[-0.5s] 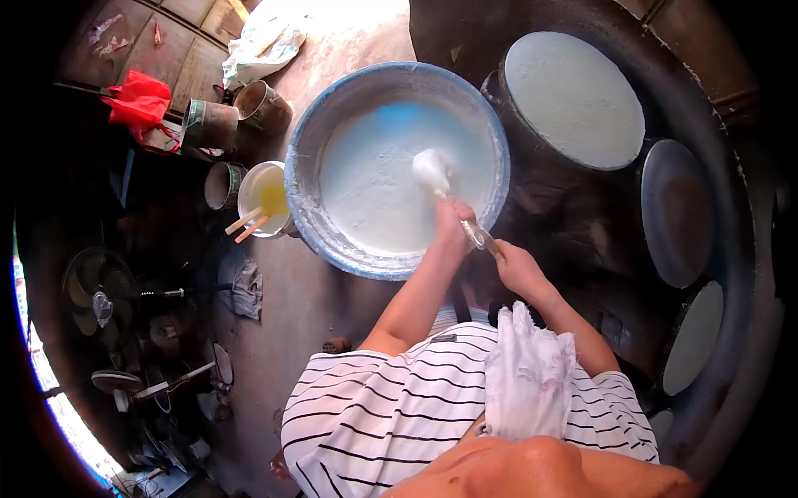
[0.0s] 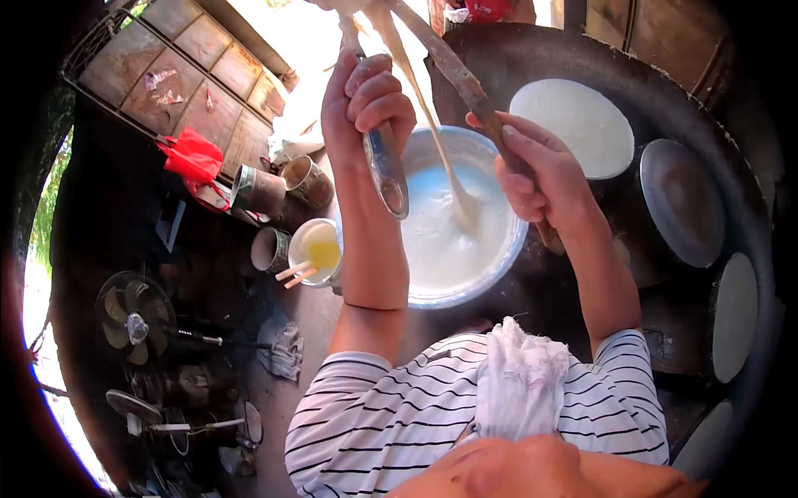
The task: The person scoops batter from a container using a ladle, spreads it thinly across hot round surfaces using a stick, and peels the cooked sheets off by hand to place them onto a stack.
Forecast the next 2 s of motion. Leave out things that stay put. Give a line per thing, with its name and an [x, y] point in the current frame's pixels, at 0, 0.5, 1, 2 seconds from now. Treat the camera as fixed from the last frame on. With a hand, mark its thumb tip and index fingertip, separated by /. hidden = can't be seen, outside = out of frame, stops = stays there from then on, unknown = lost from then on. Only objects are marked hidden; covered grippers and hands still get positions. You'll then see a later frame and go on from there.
metal ladle: [359, 68] [403, 145] [686, 162] [704, 189]
flat wooden spreading stick: [471, 93] [496, 182] [675, 191] [714, 263]
left hand: [345, 48]/[346, 84] [388, 169]/[384, 190] [682, 154]/[671, 160] [703, 197]/[707, 185]
right hand: [510, 129]/[478, 121] [520, 239]/[503, 231] [656, 240]/[668, 229] [691, 287]/[700, 281]

